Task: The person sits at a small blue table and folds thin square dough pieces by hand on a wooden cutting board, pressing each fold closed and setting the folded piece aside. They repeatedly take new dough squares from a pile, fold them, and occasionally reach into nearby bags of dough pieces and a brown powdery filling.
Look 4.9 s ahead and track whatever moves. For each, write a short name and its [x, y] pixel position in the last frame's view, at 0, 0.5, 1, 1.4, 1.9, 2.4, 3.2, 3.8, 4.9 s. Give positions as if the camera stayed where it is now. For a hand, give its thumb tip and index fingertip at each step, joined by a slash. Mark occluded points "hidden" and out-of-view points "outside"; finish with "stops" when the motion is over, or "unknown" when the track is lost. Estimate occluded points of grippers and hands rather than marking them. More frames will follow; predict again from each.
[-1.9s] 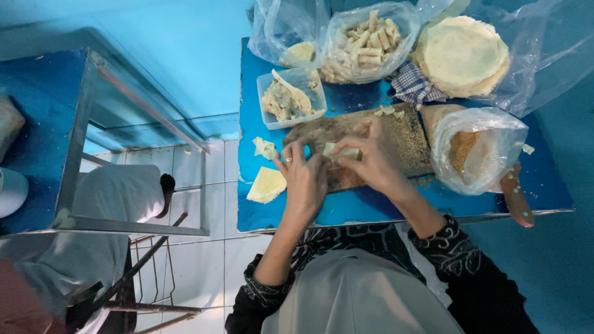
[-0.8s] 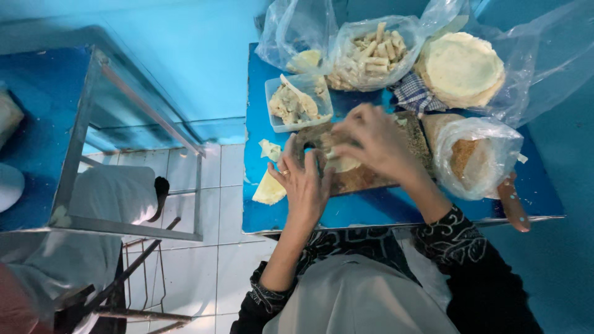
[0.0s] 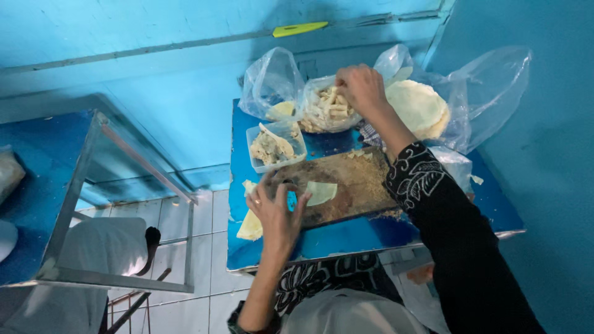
clear plastic bag of dough rolls: [329, 106] [333, 90] [324, 81] [332, 87] [325, 91] [328, 73] stops
plastic bag of brown filling: [452, 169] [452, 169] [452, 169] [452, 169] [452, 169] [452, 169] [425, 153] [422, 140] [420, 129]
cleaver with wooden handle: [468, 229] [468, 229] [468, 229] [468, 229] [468, 229] [468, 229] hidden hidden [468, 165]
left hand: [309, 194]/[295, 189] [318, 79]/[292, 100] [305, 63]/[303, 87] [308, 59]/[316, 77] [298, 82]/[286, 86] [307, 181]/[298, 166] [316, 181]/[312, 163] [311, 181]/[305, 168] [345, 184]/[339, 167]
right hand: [334, 86]/[337, 80] [331, 53]/[336, 48] [343, 47]/[346, 60] [348, 48]/[356, 60] [352, 63]/[360, 89] [431, 144]/[420, 130] [420, 197]/[427, 173] [433, 180]/[440, 152] [466, 148]/[465, 142]

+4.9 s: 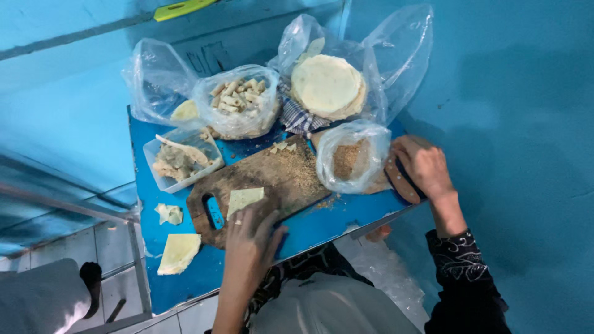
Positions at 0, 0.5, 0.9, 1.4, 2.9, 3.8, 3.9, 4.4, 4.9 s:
cleaver with wooden handle: [401, 178] [396, 183] [392, 188] stops
left hand: [283, 230]/[274, 212] [226, 237]/[217, 225] [227, 215]/[215, 216] [227, 214]/[218, 215] [238, 206]/[232, 206] [238, 218]/[231, 202] [240, 221]/[234, 205] [237, 216]/[230, 200] [243, 228]/[244, 226]
right hand: [397, 153]/[396, 145] [385, 166]/[382, 161] [247, 210]/[233, 199] [333, 155]/[335, 148] [257, 185]/[264, 175] [249, 199]/[244, 193] [251, 197]/[246, 193] [255, 206]/[251, 202] [259, 216]/[257, 206]

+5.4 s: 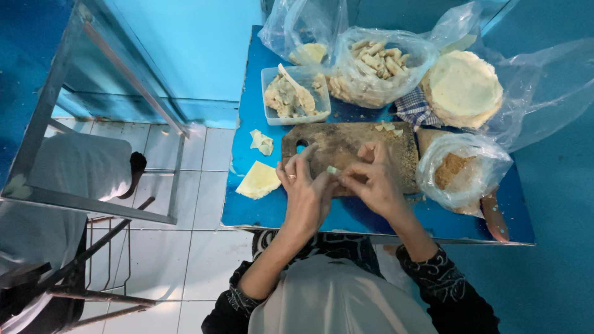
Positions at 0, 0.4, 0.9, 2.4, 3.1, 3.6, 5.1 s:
stack of cut dough sheets: [258, 181] [258, 181] [258, 181] [275, 182] [335, 208] [317, 188] [324, 181]
left hand: [333, 185]/[328, 179] [321, 172]/[318, 160] [269, 179]/[264, 161] [239, 192]/[220, 174] [280, 189]/[283, 171] [270, 190]/[284, 168] [326, 190]/[326, 190]
right hand: [343, 181]/[348, 174] [339, 172]/[342, 168] [325, 149]/[343, 144] [278, 184]/[272, 150] [338, 205]/[339, 187] [328, 186]/[329, 166] [342, 191]/[341, 180]

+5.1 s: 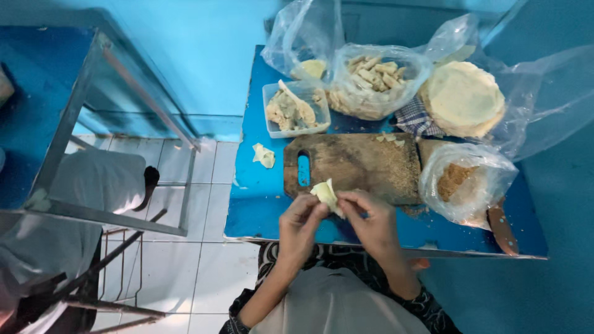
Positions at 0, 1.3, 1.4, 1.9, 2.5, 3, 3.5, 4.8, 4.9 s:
stack of cut dough sheets: [326, 196] [307, 203] [315, 204] [313, 210] [314, 210] [302, 207] [277, 204] [269, 202] [269, 202]
thin dough wrapper: hidden hidden hidden hidden [328, 200] [340, 205] [356, 175] [339, 178] [339, 176]
left hand: [326, 205]/[327, 204] [313, 214]/[314, 211] [318, 216]/[320, 213] [312, 209]/[311, 205] [308, 210]/[315, 209] [297, 209]/[299, 207] [275, 205]/[257, 190] [324, 187]/[327, 173] [328, 188]/[327, 180]
right hand: [342, 205]/[341, 195] [327, 220]/[331, 203] [332, 216]/[333, 206] [350, 196]/[355, 185] [338, 206]/[335, 202] [354, 201]/[346, 194] [368, 178]/[371, 165] [351, 181]/[351, 175] [353, 180]/[354, 175]

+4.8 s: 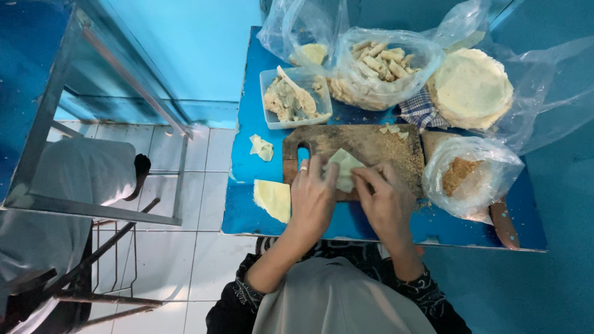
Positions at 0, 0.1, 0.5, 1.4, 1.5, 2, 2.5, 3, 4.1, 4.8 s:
stack of cut dough sheets: [273, 199] [273, 199] [273, 198] [309, 201] [311, 207] [262, 207] stops
thin dough wrapper: hidden hidden hidden hidden [324, 205] [341, 183] [328, 185] [345, 183] stops
left hand: [328, 183]/[331, 169] [333, 184]/[332, 176] [265, 191]/[270, 170] [304, 213]/[312, 213] [301, 212]/[311, 211] [248, 204]/[241, 186] [312, 202]/[312, 187] [340, 202]/[334, 179] [347, 212]/[334, 186] [347, 210]/[335, 184]
right hand: [356, 178]/[356, 171] [358, 176]/[359, 171] [311, 198]/[311, 188] [321, 212]/[325, 199] [329, 199]/[329, 192] [352, 191]/[353, 185] [339, 197]/[339, 176] [309, 115]/[290, 97] [361, 191]/[339, 164] [362, 177]/[338, 153]

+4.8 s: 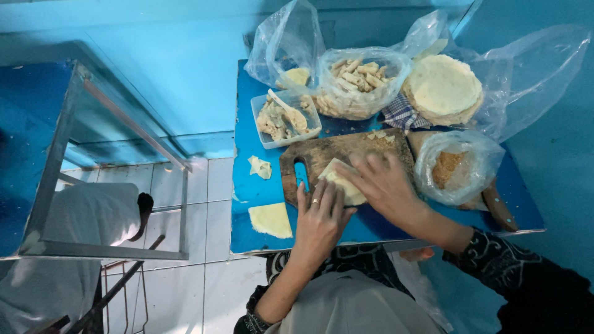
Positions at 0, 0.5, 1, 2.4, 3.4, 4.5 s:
thin dough wrapper: [348, 188] [349, 188] [348, 189] [336, 183] [349, 190] [347, 185]
left hand: [352, 211]/[338, 188] [355, 211]/[339, 188] [337, 208]/[334, 195] [329, 196]/[324, 197] [334, 198]/[333, 190] [347, 198]/[346, 183]
right hand: [361, 180]/[336, 160] [362, 178]/[339, 157] [383, 223]/[368, 195] [343, 198]/[340, 186] [368, 193]/[373, 186] [365, 188]/[368, 180]

